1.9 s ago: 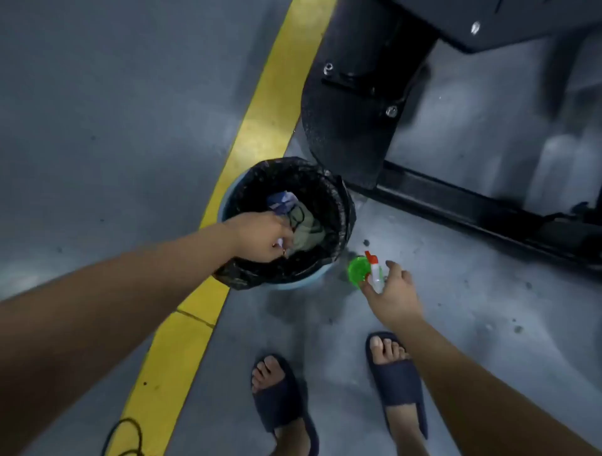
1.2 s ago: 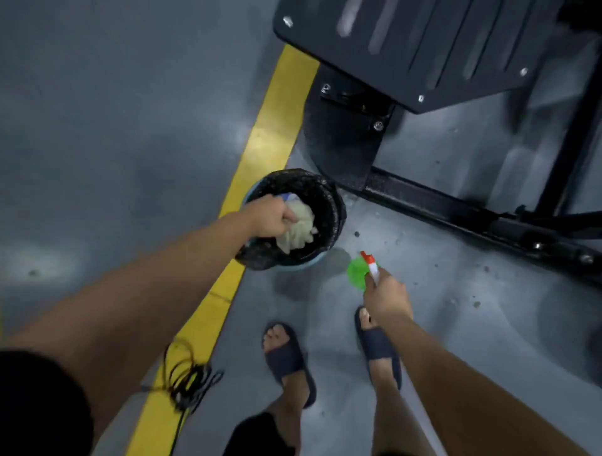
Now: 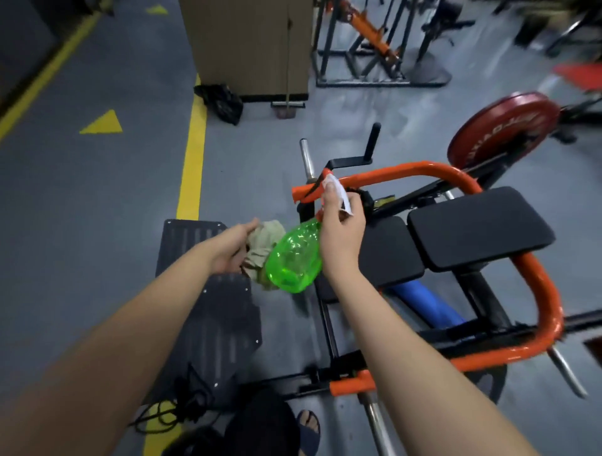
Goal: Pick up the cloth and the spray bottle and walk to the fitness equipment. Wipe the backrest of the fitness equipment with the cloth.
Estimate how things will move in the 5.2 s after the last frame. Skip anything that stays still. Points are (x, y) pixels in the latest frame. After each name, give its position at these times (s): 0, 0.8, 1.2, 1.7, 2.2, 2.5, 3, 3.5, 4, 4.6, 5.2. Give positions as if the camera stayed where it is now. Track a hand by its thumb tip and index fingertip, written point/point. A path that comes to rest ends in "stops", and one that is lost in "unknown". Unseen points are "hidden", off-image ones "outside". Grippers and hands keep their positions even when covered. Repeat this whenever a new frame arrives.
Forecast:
light green cloth: (262, 248) (397, 158) (400, 145) (411, 156) (431, 212) (437, 212) (437, 211) (454, 188) (482, 203) (532, 229) (544, 228)
green spray bottle: (299, 252) (410, 228) (406, 222) (402, 237) (427, 308) (440, 325) (439, 323) (444, 327) (444, 327) hidden hidden
left hand: (257, 223)/(274, 244) (418, 149)/(408, 160) (418, 142)/(407, 143) (430, 154)/(419, 151) (453, 213)/(441, 208) (461, 214)/(446, 211) (460, 210)/(444, 210) (468, 187)/(461, 194) (481, 177)/(468, 179) (512, 191)/(496, 188) (509, 193)/(495, 190)
right hand: (328, 184)/(326, 205) (453, 182)/(434, 196) (450, 187)/(436, 196) (435, 211)/(441, 213) (447, 296)/(451, 298) (460, 310)/(472, 312) (457, 309)/(478, 326) (453, 177)/(488, 194) (492, 205)/(503, 203) (538, 230)/(549, 236) (542, 222)/(548, 235)

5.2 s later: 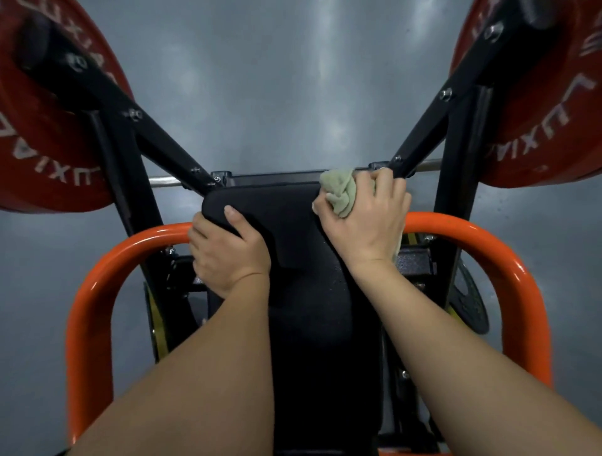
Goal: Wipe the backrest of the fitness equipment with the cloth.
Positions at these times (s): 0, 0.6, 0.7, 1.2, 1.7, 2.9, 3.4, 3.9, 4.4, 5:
light green cloth: (340, 192) (344, 198) (350, 211) (342, 190) (356, 238) (354, 217) (348, 273) (336, 310) (357, 276) (355, 286)
right hand: (328, 190)/(356, 192) (337, 198)/(354, 188) (343, 215)/(358, 201) (328, 186)/(351, 177) (347, 243)/(366, 227) (349, 218)/(369, 206) (344, 275)/(365, 262) (328, 309)/(351, 298) (351, 281)/(379, 263) (352, 295)/(373, 270)

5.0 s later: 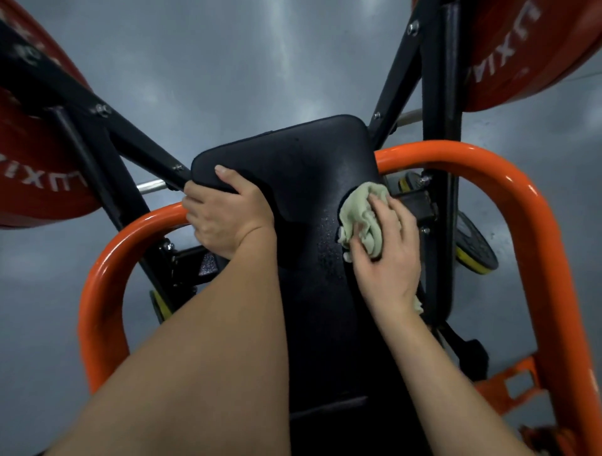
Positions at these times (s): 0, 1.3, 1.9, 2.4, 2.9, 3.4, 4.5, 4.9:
light green cloth: (362, 219) (354, 250) (387, 325) (378, 331) (367, 308) (333, 181) (324, 179) (260, 135)
left hand: (218, 168)/(194, 183) (213, 168)/(184, 182) (214, 170)/(181, 180) (214, 169)/(180, 180) (216, 169)/(181, 181) (215, 170)/(192, 186) (217, 168)/(196, 184) (218, 168)/(198, 186)
right hand: (361, 228)/(377, 199) (350, 260)/(364, 228) (380, 328)/(405, 301) (376, 342)/(394, 303) (369, 324)/(384, 280) (343, 196)/(338, 150) (342, 197)/(312, 163) (262, 143)/(253, 115)

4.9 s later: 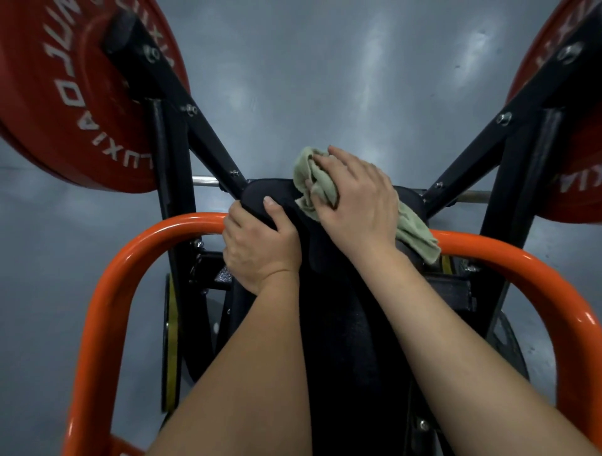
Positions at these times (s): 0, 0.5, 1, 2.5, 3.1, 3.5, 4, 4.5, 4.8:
light green cloth: (318, 182) (367, 211) (366, 213) (258, 204) (364, 227) (361, 226) (313, 217) (371, 223) (296, 223)
left hand: (268, 200)/(244, 207) (269, 200)/(244, 207) (228, 239)/(228, 240) (227, 261)/(234, 272) (227, 260)/(239, 270) (226, 261)/(236, 270) (227, 261)/(238, 266) (225, 260)/(233, 265) (225, 260)/(231, 265)
right hand: (317, 191)/(318, 162) (362, 222)/(383, 191) (365, 224)/(381, 193) (234, 227)/(226, 203) (362, 247)/(364, 212) (356, 245)/(366, 208) (300, 235)/(296, 197) (368, 244)/(358, 210) (273, 234)/(278, 213)

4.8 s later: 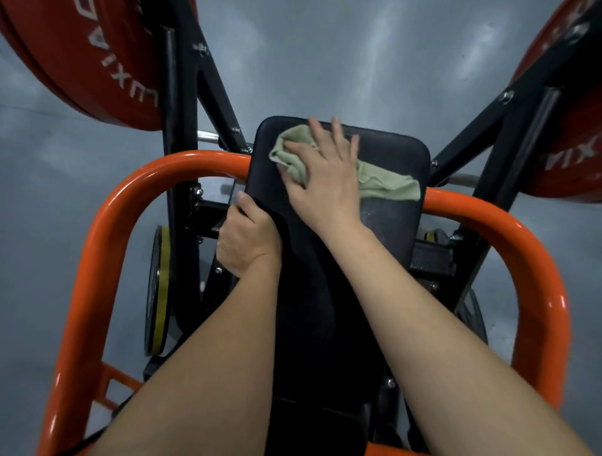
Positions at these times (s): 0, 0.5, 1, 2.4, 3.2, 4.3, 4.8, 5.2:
light green cloth: (309, 162) (362, 243) (334, 194) (283, 158) (341, 206) (279, 212) (367, 243) (268, 230)
left hand: (237, 190)/(239, 202) (237, 191)/(243, 202) (237, 190)/(242, 202) (238, 189)/(246, 208) (238, 190)/(243, 203) (218, 270)/(235, 284) (217, 267)/(231, 275) (217, 264)/(228, 273)
right hand: (286, 169)/(291, 151) (361, 244)/(367, 227) (317, 183)/(328, 170) (255, 170)/(243, 159) (332, 208)/(334, 192) (216, 235)/(203, 229) (357, 240)/(360, 223) (250, 240)/(241, 219)

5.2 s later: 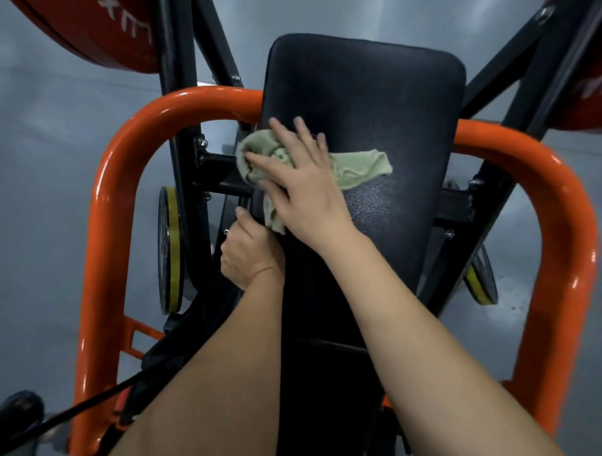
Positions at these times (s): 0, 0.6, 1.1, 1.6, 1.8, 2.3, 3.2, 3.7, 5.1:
light green cloth: (287, 167) (357, 174) (355, 239) (350, 244) (341, 322) (364, 287) (248, 298) (367, 327) (267, 289)
left hand: (234, 207)/(245, 220) (234, 208)/(247, 220) (234, 207)/(249, 219) (236, 206)/(247, 215) (237, 209)/(252, 218) (300, 337)/(238, 275) (291, 348)/(243, 287) (291, 355)/(240, 286) (294, 340)/(250, 288)
right hand: (269, 178)/(258, 155) (334, 164)/(343, 148) (344, 249)/(340, 222) (339, 247)/(339, 224) (328, 332)/(331, 303) (370, 303)/(360, 273) (244, 309)/(237, 288) (374, 341)/(354, 322) (274, 302)/(258, 276)

